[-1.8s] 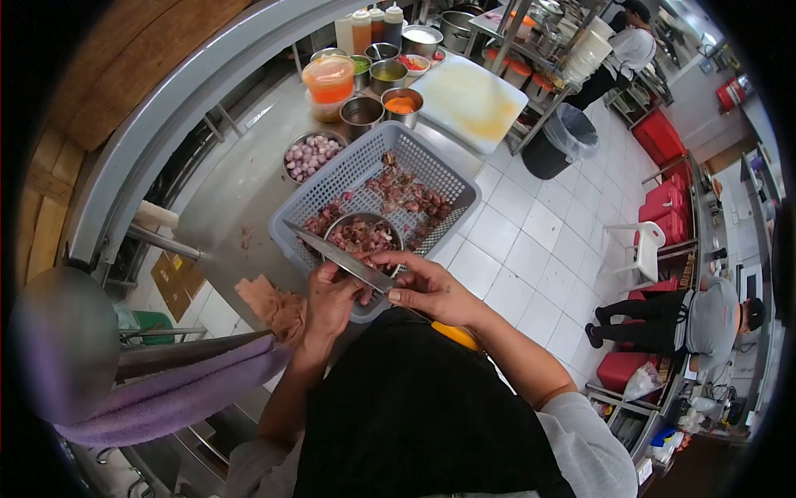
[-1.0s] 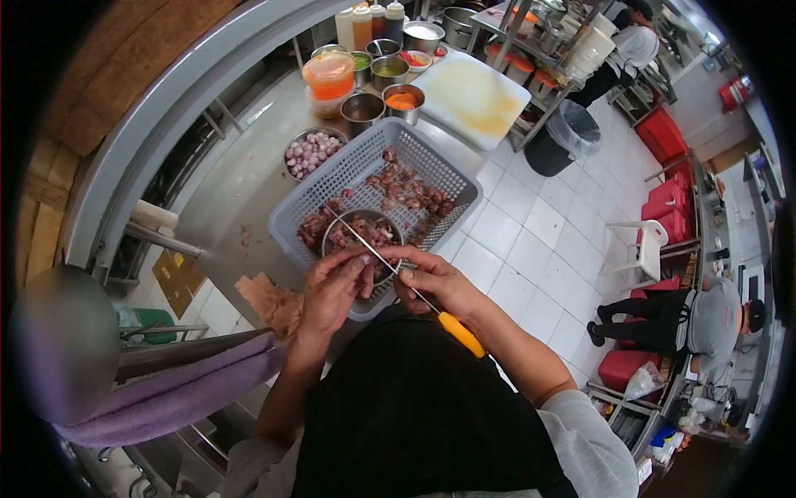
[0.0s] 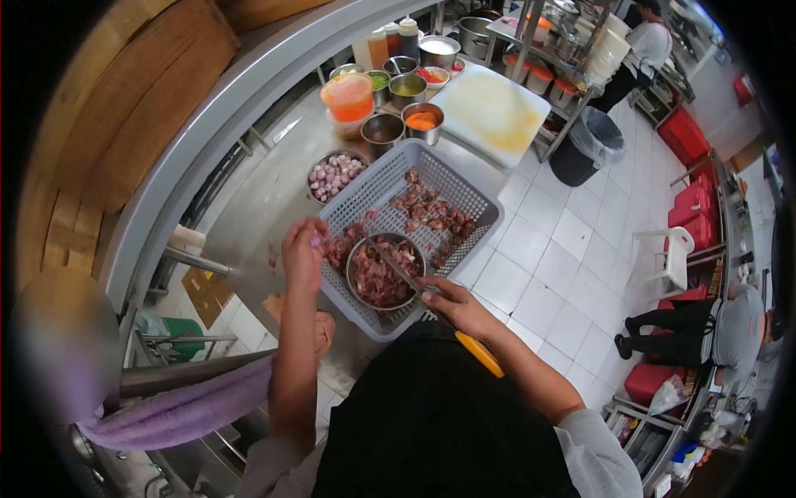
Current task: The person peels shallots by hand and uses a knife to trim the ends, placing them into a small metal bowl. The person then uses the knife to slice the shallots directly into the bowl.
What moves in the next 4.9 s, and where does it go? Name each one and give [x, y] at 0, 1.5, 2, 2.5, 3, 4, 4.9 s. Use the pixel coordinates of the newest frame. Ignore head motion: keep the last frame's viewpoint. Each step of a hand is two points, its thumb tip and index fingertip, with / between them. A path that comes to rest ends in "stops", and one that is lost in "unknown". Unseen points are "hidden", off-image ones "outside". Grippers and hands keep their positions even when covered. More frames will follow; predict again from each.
yellow-handled knife: [428, 296] [540, 299] [501, 298] [497, 287] [500, 302] [398, 305] [426, 306]
small reddish shallot: hidden hidden hidden hidden [412, 214] [381, 285] [392, 289]
left hand: [310, 222]/[316, 222] [463, 227]/[473, 221] [409, 218]/[411, 215] [430, 237]/[428, 226] [413, 219]/[416, 214] [383, 290]/[382, 272] [380, 292]/[382, 275]
right hand: [425, 295]/[418, 281] [550, 287]/[523, 283] [504, 285]/[487, 278] [494, 263]/[477, 259] [501, 280]/[483, 275] [402, 321]/[409, 282] [407, 279]/[411, 282]

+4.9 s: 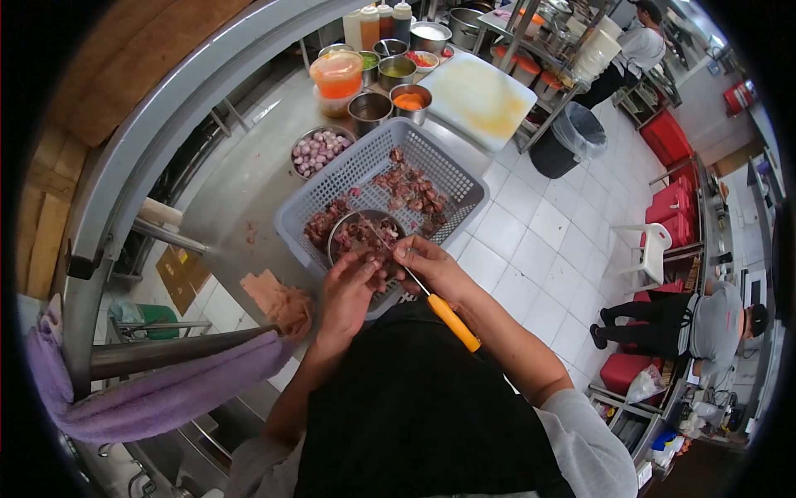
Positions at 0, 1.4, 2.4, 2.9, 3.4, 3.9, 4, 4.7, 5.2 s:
yellow-handled knife: [415, 279] [403, 275] [384, 272] [378, 274] [411, 272] [384, 275] [381, 275] [400, 277] [409, 275]
small reddish shallot: [379, 261] [381, 262] [362, 262] [355, 264] [368, 263] [358, 264] [359, 264] [366, 255] [370, 256]
right hand: [397, 251]/[399, 255] [395, 258]/[397, 256] [386, 278]/[378, 247] [384, 289]/[379, 257] [399, 254]/[389, 243] [389, 288]/[381, 249] [387, 290]/[379, 252] [396, 266]/[378, 255] [402, 260]/[385, 249]

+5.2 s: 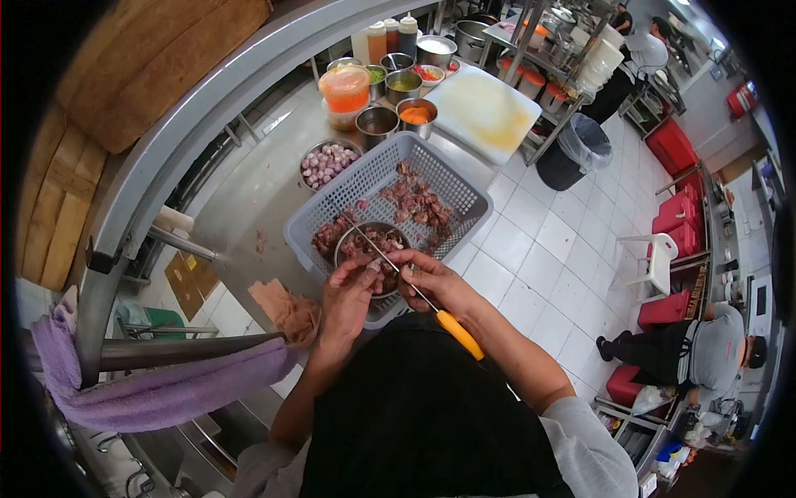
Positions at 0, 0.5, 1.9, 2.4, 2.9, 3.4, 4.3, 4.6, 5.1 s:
yellow-handled knife: [412, 285] [409, 292] [410, 286] [409, 293] [410, 286] [409, 286] [398, 291] [410, 289] [397, 294]
right hand: [404, 270]/[389, 260] [400, 276]/[383, 264] [405, 275]/[389, 264] [403, 280]/[386, 263] [405, 274]/[385, 259] [401, 275]/[389, 253] [393, 285]/[382, 264] [401, 277]/[384, 262] [392, 289]/[382, 263]

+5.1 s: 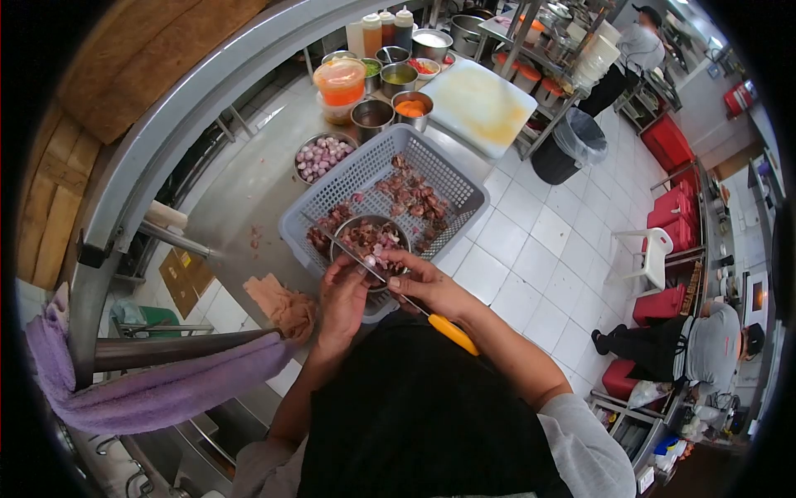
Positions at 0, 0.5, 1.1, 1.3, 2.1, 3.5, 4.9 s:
yellow-handled knife: [394, 288] [410, 283] [434, 283] [453, 284] [505, 258] [405, 250] [379, 271]
small reddish shallot: [368, 264] [374, 263] [356, 253] [340, 218] hidden hidden hidden
small reddish shallot: hidden hidden hidden hidden [418, 198] [393, 260] [365, 265]
left hand: [359, 266]/[359, 254] [361, 267]/[364, 253] [358, 258]/[357, 246] [343, 224]/[340, 213] [416, 198]/[420, 190] [392, 260]/[399, 259] [363, 262]/[361, 244]
right hand: [390, 282]/[378, 256] [400, 266]/[383, 254] [418, 256]/[408, 254] [440, 256]/[428, 255] [509, 246]/[493, 244] [403, 268]/[402, 240] [384, 289]/[383, 248]

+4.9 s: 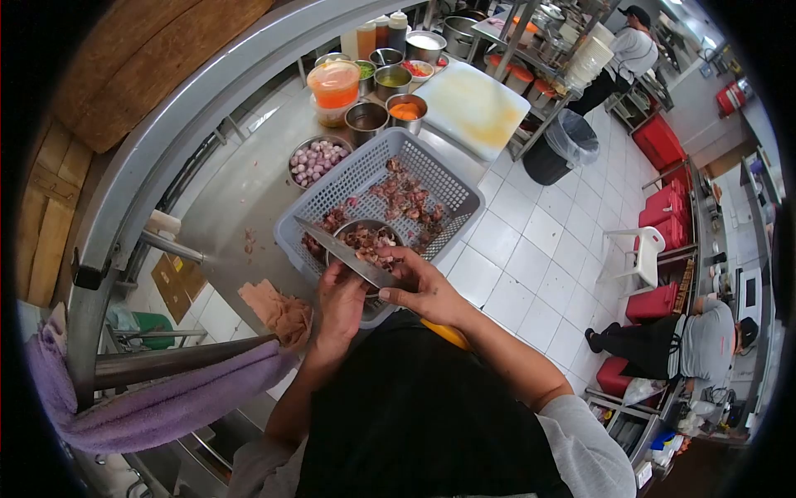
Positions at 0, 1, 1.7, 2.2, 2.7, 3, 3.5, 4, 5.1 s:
yellow-handled knife: [378, 278] [402, 282] [386, 277] [381, 277] [378, 273] [390, 272] [404, 276] [401, 279] [393, 276]
small reddish shallot: [363, 271] [369, 264] [363, 266] [364, 272] [363, 270] [373, 267] [376, 263] [375, 259] [370, 269]
right hand: [383, 296]/[381, 254] [389, 264]/[385, 259] [384, 281]/[378, 258] [381, 291]/[383, 257] [380, 285]/[384, 263] [391, 277]/[395, 262] [400, 262]/[398, 259] [394, 267]/[392, 262] [396, 288]/[399, 261]

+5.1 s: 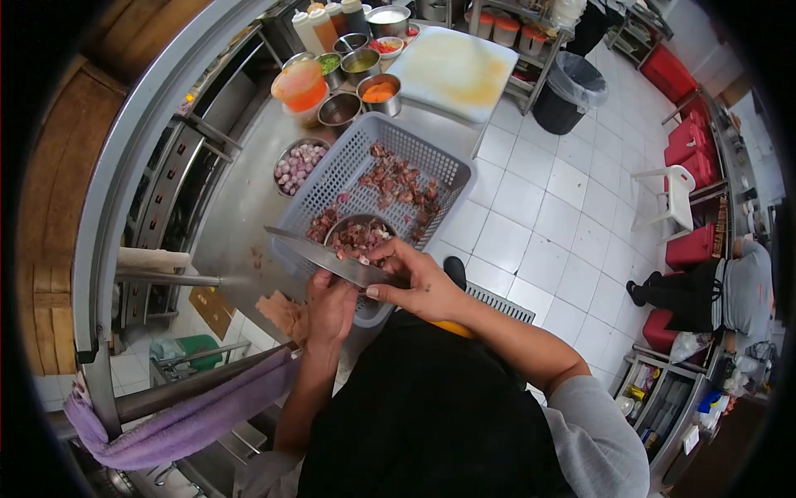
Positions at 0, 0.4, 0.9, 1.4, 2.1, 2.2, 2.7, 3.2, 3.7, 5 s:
yellow-handled knife: [368, 278] [391, 280] [392, 286] [392, 276] [360, 279] [364, 278] [390, 285] [384, 284] [388, 286] [383, 274]
right hand: [372, 290]/[373, 261] [379, 270]/[369, 257] [377, 270]/[365, 258] [378, 263]/[369, 249] [365, 284]/[353, 251] [367, 284]/[354, 254] [372, 271]/[358, 255] [371, 273]/[363, 246] [374, 275]/[358, 257] [371, 267]/[364, 247]

